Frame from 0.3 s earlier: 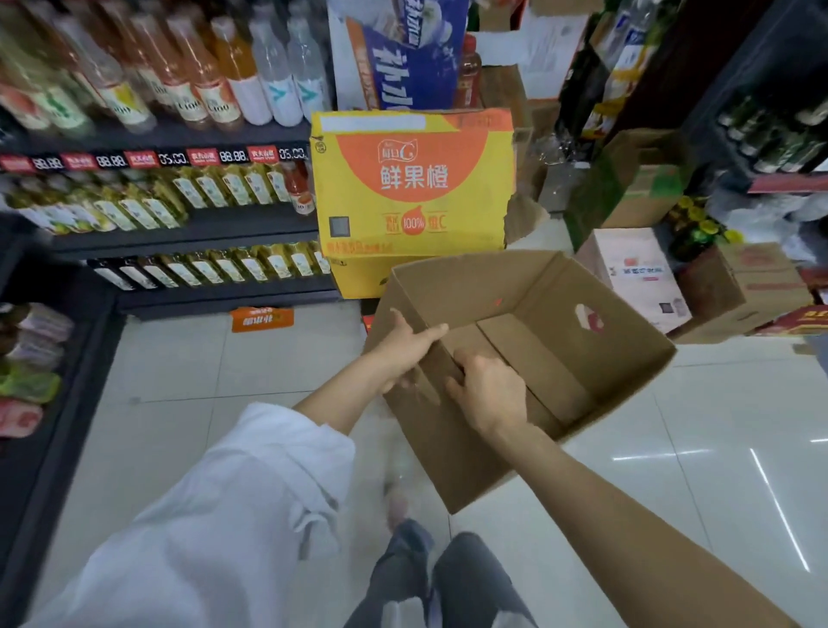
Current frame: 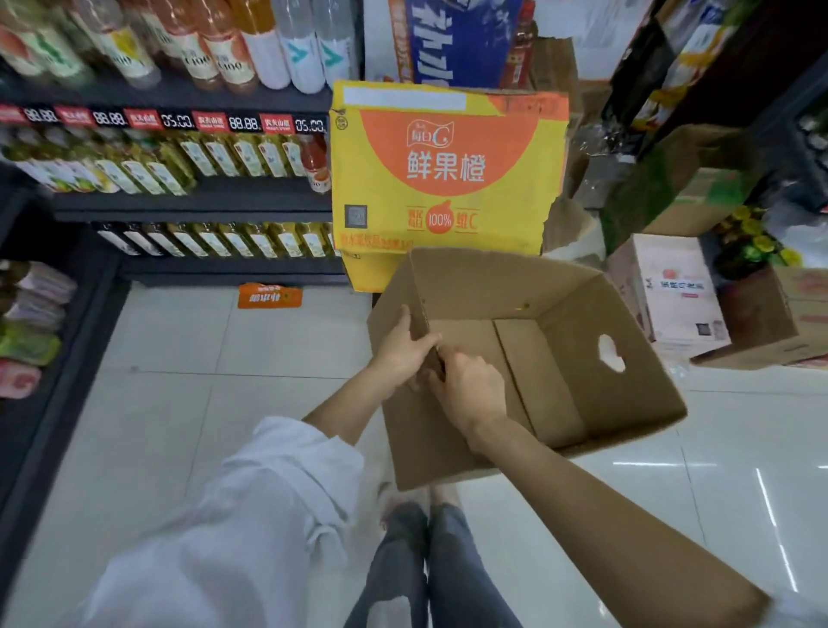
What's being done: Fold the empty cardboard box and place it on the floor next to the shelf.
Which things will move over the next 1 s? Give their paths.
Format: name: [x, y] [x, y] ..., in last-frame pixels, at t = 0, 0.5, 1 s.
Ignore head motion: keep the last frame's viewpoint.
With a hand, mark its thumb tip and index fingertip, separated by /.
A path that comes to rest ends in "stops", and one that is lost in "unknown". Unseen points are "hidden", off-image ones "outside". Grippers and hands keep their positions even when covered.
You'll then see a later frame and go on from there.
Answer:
empty brown cardboard box: [520, 365] [496, 353] [459, 354]
left hand: [439, 327]/[402, 301] [380, 318]/[370, 306] [325, 331]/[324, 319]
right hand: [429, 361]/[435, 352] [366, 352]/[368, 344] [308, 368]/[316, 335]

